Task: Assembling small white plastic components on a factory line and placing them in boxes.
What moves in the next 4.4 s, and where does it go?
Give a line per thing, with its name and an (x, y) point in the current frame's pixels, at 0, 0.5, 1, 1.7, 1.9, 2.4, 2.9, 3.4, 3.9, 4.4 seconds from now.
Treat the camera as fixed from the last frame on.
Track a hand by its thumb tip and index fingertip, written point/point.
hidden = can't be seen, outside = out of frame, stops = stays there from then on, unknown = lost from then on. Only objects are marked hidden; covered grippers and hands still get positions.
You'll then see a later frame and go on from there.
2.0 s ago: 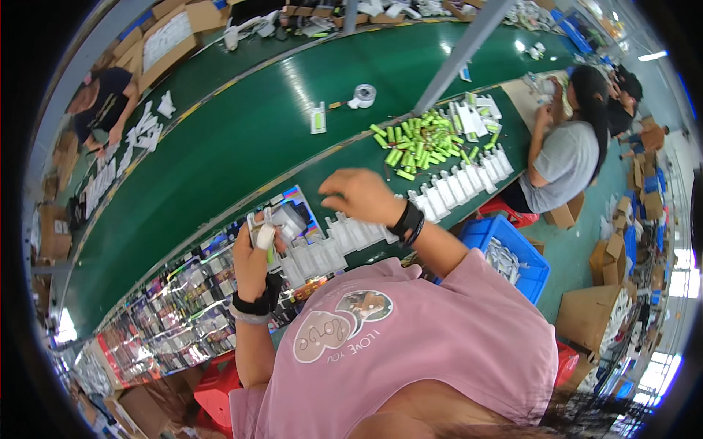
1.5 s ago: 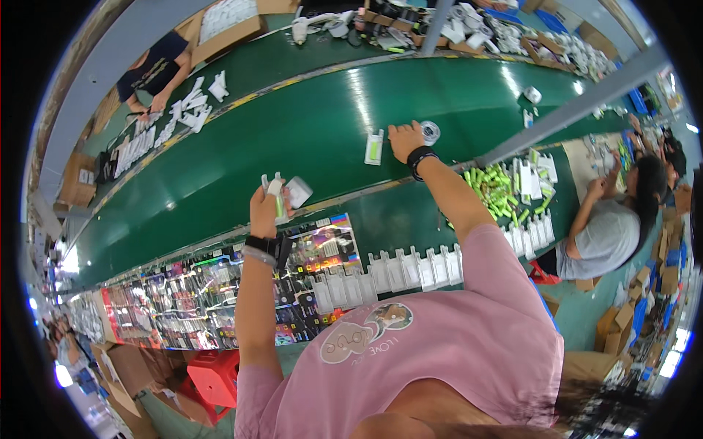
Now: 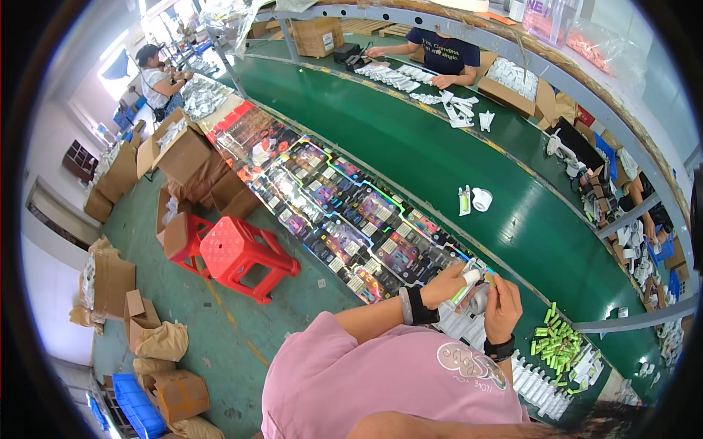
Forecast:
white lamp assembly with green battery: (472, 288) (479, 291) (488, 300) (491, 300) (493, 303) (493, 302) (492, 303) (491, 306) (481, 277) (471, 199)
left hand: (477, 275)/(480, 278) (485, 294)/(490, 282) (488, 304)/(500, 282) (480, 312)/(500, 292) (481, 315)/(501, 294) (480, 312)/(497, 294) (487, 311)/(499, 292) (487, 312)/(498, 297) (487, 257)/(490, 259) (439, 214)/(448, 212)
right hand: (492, 289)/(496, 278) (493, 297)/(497, 294) (498, 307)/(501, 304) (489, 315)/(497, 309) (491, 317)/(499, 310) (490, 313)/(497, 309) (491, 312)/(497, 308) (491, 314)/(496, 311) (491, 305)/(498, 298) (511, 303)/(517, 297)

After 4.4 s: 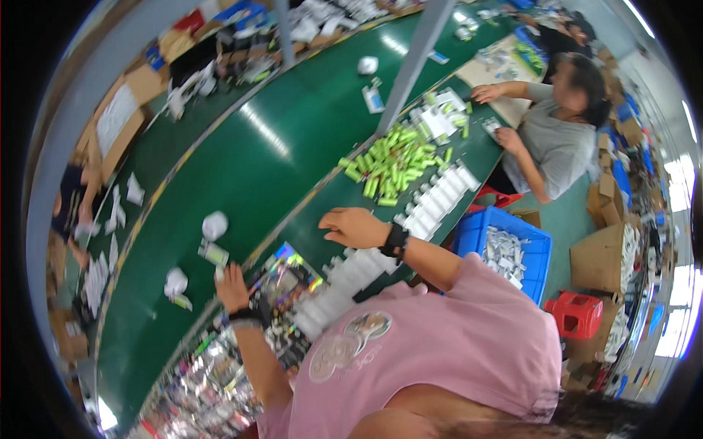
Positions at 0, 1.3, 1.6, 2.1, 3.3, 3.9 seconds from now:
white lamp assembly with blue battery: (371, 88) (314, 108) (280, 271) (273, 301) (304, 323) (311, 339)
left hand: (221, 285)/(220, 271) (281, 268)/(281, 256) (258, 275)/(266, 260) (265, 277)/(263, 257) (297, 305)/(268, 282) (289, 309)/(297, 302)
right hand: (324, 241)/(319, 229) (324, 111)/(324, 116) (278, 274)/(273, 269) (294, 277)/(283, 263) (314, 295)/(314, 292) (311, 306)/(308, 303)

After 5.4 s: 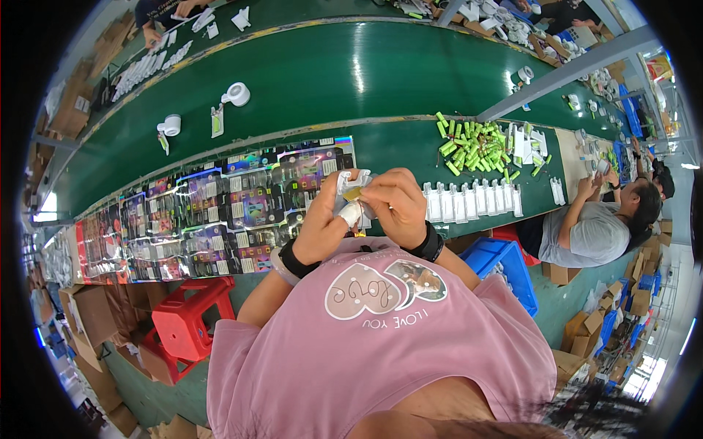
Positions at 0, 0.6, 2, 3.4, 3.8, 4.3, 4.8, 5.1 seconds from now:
white lamp assembly with blue battery: (354, 195) (357, 193) (293, 136) (241, 106) stops
white lamp assembly with blue battery: (521, 82) (521, 82) (521, 82) (521, 82) (521, 82) (521, 82) (521, 82) (467, 103)
left hand: (357, 207)/(359, 175) (358, 196)/(363, 170) (276, 123)/(290, 121) unknown
right hand: (363, 199)/(365, 192) (369, 196)/(368, 189) (381, 170)/(381, 167) (657, 364)/(623, 390) (637, 357)/(596, 357) (526, 251)/(495, 242) (459, 88)/(471, 89) (469, 94)/(482, 94)

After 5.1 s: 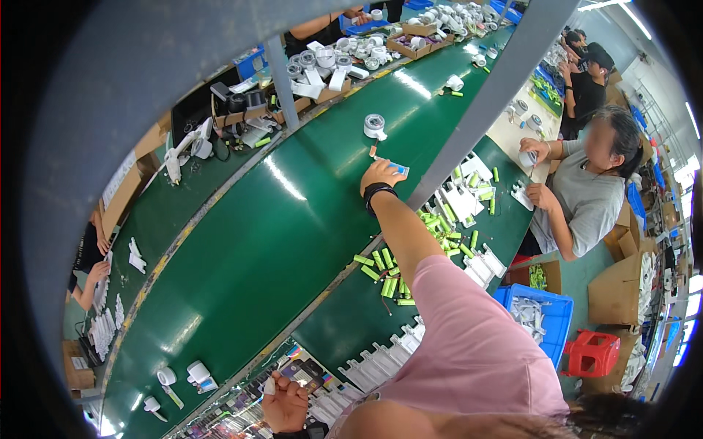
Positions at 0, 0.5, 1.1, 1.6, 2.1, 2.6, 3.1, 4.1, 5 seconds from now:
white lamp assembly with blue battery: (384, 156) (383, 154) (371, 153) (353, 161) (293, 256) (307, 415) outside outside outside
left hand: (271, 379)/(276, 372) (268, 385)/(274, 378) (270, 381)/(276, 375) (272, 381)/(278, 376) (273, 387)/(283, 376) (275, 392)/(287, 377) (305, 411)/(310, 400) (330, 419)/(323, 406) (344, 422)/(326, 395)
right hand: (376, 176)/(388, 162) (377, 170)/(385, 164) (369, 181)/(374, 172) (339, 183)/(345, 182) (284, 253)/(284, 244) (313, 418)/(284, 381) (326, 395)/(313, 388) (349, 406)/(350, 402) (357, 410)/(352, 414)

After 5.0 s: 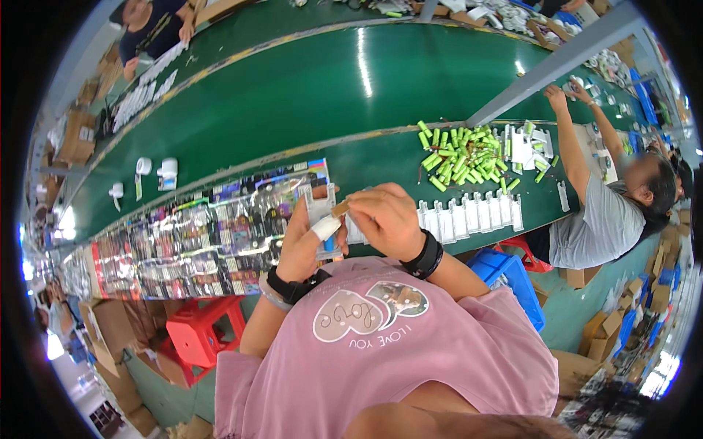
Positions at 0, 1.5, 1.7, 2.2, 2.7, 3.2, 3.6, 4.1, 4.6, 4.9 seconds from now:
white lamp assembly with blue battery: (324, 217) (325, 222) (326, 220) (338, 225) (337, 163) (335, 95) (348, 101) stops
left hand: (331, 220)/(332, 189) (344, 229)/(344, 196) (346, 226)/(343, 195) (325, 220)/(334, 204) (297, 198)/(304, 185) (306, 201)/(316, 195) (314, 203)/(324, 198) (258, 232)/(257, 225) (262, 235)/(264, 232) (261, 238)/(261, 232)
right hand: (353, 213)/(352, 204) (352, 222)/(349, 216) (353, 221)/(350, 215) (341, 223)/(340, 220) (342, 148)/(345, 146) (335, 98)/(334, 89) (376, 224)/(375, 210) (400, 275)/(403, 267) (507, 204)/(519, 196) (510, 189)/(521, 180)

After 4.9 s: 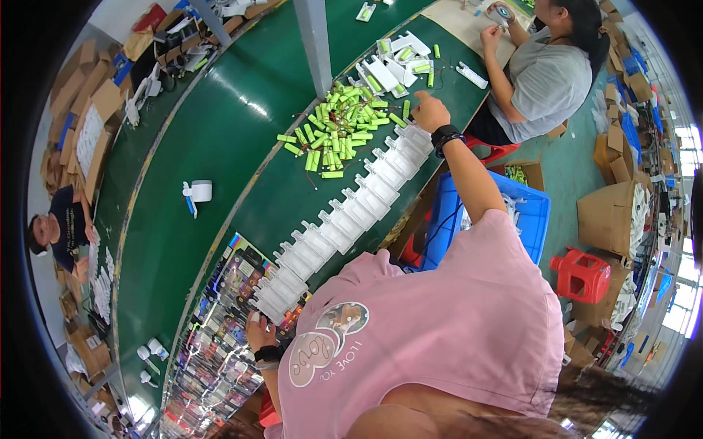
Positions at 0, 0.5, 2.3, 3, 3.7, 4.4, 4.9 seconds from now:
row of white plastic shells: (313, 244) (313, 244) (315, 245) (314, 255) (307, 266) (299, 280) (298, 281)
left hand: (252, 316)/(251, 311) (254, 316)/(254, 310) (262, 302)/(258, 293) (271, 300)/(269, 290) (276, 311)/(275, 297) (273, 318)/(271, 309) (273, 317)/(273, 308)
right hand: (413, 112)/(418, 94) (400, 95)/(398, 90) (413, 159)/(412, 152) (346, 259)/(338, 251) (321, 276)/(305, 266) (315, 270)/(278, 261) (323, 277)/(292, 249)

